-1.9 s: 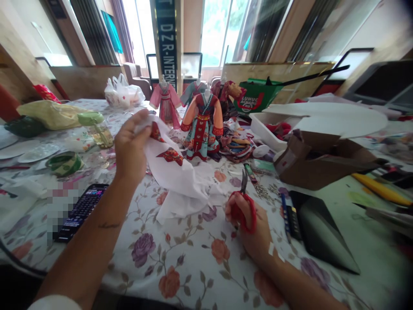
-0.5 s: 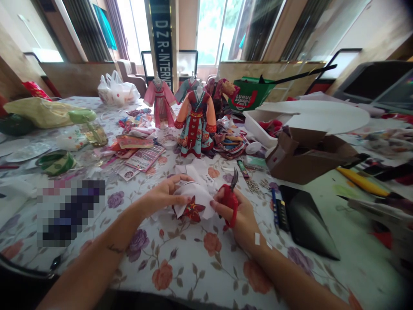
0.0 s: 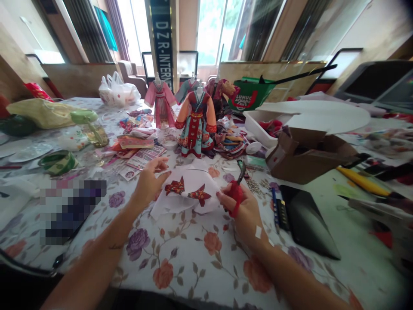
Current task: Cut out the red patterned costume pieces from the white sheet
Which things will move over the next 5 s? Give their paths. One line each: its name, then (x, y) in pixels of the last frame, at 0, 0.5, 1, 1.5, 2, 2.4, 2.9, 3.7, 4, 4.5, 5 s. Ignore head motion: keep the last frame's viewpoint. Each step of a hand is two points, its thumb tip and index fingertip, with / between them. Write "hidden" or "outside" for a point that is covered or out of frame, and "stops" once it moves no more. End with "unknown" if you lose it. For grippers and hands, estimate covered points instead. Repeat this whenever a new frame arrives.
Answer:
white sheet with red patterned pieces: (187, 192) (199, 188) (193, 186) (188, 183) (192, 187) (194, 193) (190, 198) (190, 204) (188, 204) (191, 205) (189, 200)
red-handled scissors: (237, 189) (246, 184) (241, 188) (240, 190) (239, 191) (235, 194) (230, 197) (226, 202) (227, 201) (228, 202) (233, 199)
left hand: (171, 172)/(171, 160) (193, 202)/(191, 200) (177, 169)/(177, 160) (170, 149)/(171, 152) (192, 176)/(192, 167) (195, 184)/(189, 161) (190, 183)/(192, 176) (194, 191)/(199, 192) (196, 192)/(199, 191) (199, 193)/(202, 192) (194, 187)/(192, 182)
right hand: (219, 192)/(226, 193) (227, 182)/(233, 187) (220, 189)/(228, 189) (220, 191)/(228, 190) (220, 190)/(227, 191) (216, 192)/(223, 193) (213, 196)/(219, 196) (209, 201)/(216, 202) (210, 200)/(217, 202) (209, 199)/(217, 201) (216, 195)/(216, 204)

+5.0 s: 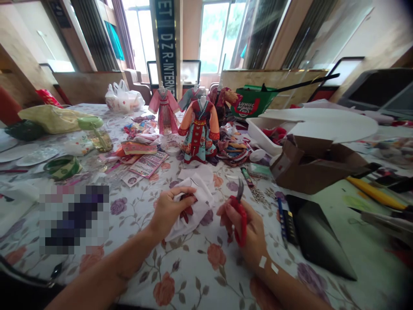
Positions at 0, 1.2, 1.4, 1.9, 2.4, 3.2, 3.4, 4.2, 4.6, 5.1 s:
red-handled scissors: (238, 210) (213, 226) stops
left hand: (197, 196)/(196, 191) (192, 192)/(189, 183) (192, 193)/(190, 184) stops
right hand: (220, 205)/(221, 215) (203, 216)/(204, 239) (201, 217)/(204, 240) (202, 216)/(204, 238) (201, 217)/(206, 238) (201, 217)/(208, 236) (200, 217)/(208, 236) (200, 220)/(210, 239) stops

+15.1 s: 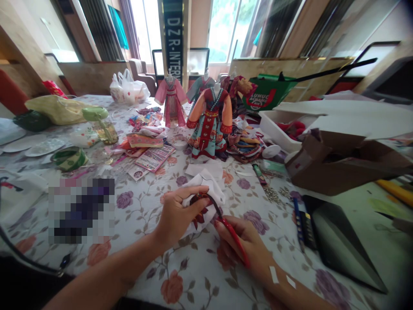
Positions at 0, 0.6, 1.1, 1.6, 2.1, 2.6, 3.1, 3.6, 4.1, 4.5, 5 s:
white sheet with red patterned pieces: (201, 210) (201, 209) (199, 196) (205, 216) (205, 223) (204, 224) (208, 225) (201, 217) stops
red-handled scissors: (226, 224) (226, 224) (242, 208) (233, 222) (235, 215) (236, 224) (246, 218) (230, 229) stops
right hand: (211, 225)/(224, 240) (211, 224)/(225, 239) (220, 210)/(226, 206) (212, 223)/(225, 221) (215, 217)/(226, 217) (218, 219)/(226, 219) (223, 213)/(232, 214) (214, 227)/(228, 238) (213, 227)/(228, 238) (213, 226)/(229, 239) (212, 226)/(225, 238)

